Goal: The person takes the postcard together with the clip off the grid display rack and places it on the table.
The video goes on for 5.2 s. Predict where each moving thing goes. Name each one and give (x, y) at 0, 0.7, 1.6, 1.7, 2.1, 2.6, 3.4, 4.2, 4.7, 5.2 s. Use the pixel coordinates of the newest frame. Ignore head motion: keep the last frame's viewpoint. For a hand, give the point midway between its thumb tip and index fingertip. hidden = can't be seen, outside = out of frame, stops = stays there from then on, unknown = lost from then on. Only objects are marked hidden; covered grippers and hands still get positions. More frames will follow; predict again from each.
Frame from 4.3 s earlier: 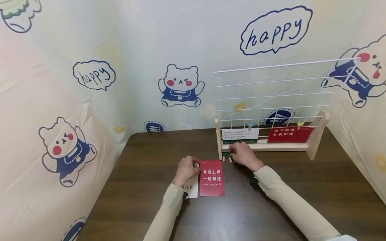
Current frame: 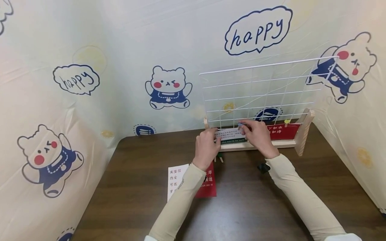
white and green postcard: (231, 136) (231, 138) (231, 139) (230, 139) (230, 139) (229, 139) (229, 144) (231, 153) (231, 163) (234, 169)
left hand: (214, 132) (213, 137) (211, 136) (211, 135) (211, 136) (211, 135) (211, 139) (211, 148) (212, 156) (213, 162)

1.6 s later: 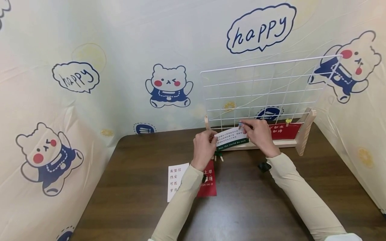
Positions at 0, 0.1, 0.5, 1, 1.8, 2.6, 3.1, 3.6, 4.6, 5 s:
white and green postcard: (232, 139) (231, 139) (231, 138) (230, 139) (230, 143) (232, 153) (232, 162) (235, 169) (236, 178) (236, 178)
blue heart clip: (241, 126) (241, 126) (240, 126) (240, 126) (242, 123) (241, 125) (242, 127) (241, 130) (233, 140) (229, 144)
left hand: (212, 135) (212, 135) (212, 135) (211, 134) (211, 138) (212, 147) (212, 155) (214, 161) (214, 168) (214, 169)
right hand: (235, 123) (235, 123) (235, 123) (234, 122) (237, 120) (236, 122) (237, 124) (236, 127) (228, 138) (224, 143)

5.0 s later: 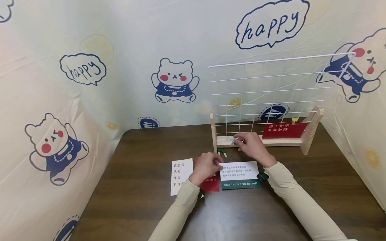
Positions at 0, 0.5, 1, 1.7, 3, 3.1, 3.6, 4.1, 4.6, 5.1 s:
white and green postcard: (240, 175) (240, 173) (239, 170) (240, 170) (250, 171) stops
blue heart clip: (233, 141) (233, 148) (232, 149) stops
left hand: (218, 165) (219, 164) (218, 164) (219, 164) (220, 162) (221, 160) (222, 148) (226, 142) (230, 139) (236, 138)
right hand: (229, 140) (228, 147) (229, 148) (228, 149) (236, 143) (236, 143) (240, 138) (251, 131) (263, 124) (272, 121)

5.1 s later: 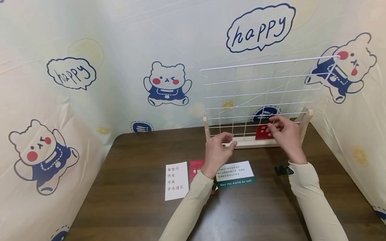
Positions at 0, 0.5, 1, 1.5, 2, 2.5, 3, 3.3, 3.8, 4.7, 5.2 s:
red landscape postcard with two lines of text: (265, 132) (265, 132) (265, 132) (265, 132) (265, 132) (265, 132) (279, 128) (277, 129) (280, 127) stops
left hand: (230, 140) (236, 138) (240, 136) (242, 133) (246, 132) (249, 132) (251, 130) (252, 130) (255, 130) (257, 130) (258, 129)
right hand: (264, 122) (270, 120) (274, 119) (275, 119) (277, 118) (279, 118) stops

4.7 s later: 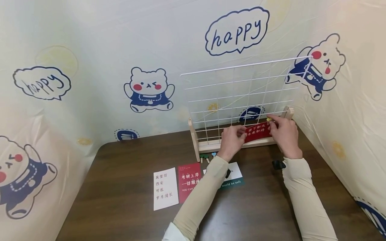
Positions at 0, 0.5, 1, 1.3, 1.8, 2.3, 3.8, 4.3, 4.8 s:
red landscape postcard with two lines of text: (258, 131) (259, 132) (258, 131) (259, 132) (259, 135) (258, 136) (258, 154) (257, 157) (256, 162)
yellow heart clip: (269, 120) (269, 120) (270, 120) (270, 120) (270, 119) (272, 117) (266, 118) (255, 122) (245, 128)
left hand: (242, 131) (243, 130) (242, 129) (242, 129) (240, 129) (238, 131) (236, 148) (236, 152) (237, 155)
right hand: (264, 118) (265, 118) (265, 119) (266, 118) (265, 116) (266, 114) (260, 116) (251, 121) (240, 127)

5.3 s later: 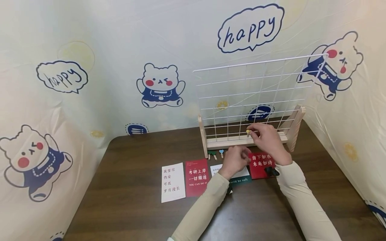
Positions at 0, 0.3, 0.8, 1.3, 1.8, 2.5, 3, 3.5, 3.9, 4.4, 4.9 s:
yellow heart clip: (249, 133) (247, 137) (246, 142) (247, 146) (249, 148) (249, 150) (249, 150) (250, 150) (250, 150) (250, 150) hidden
left hand: (245, 157) (246, 159) (246, 160) (246, 161) (245, 160) (244, 160) (244, 161) (245, 159) (244, 156) (241, 151) (237, 150)
right hand: (243, 131) (242, 136) (242, 141) (242, 144) (245, 146) (246, 147) (246, 147) (245, 146) (243, 144) (237, 139) (236, 139)

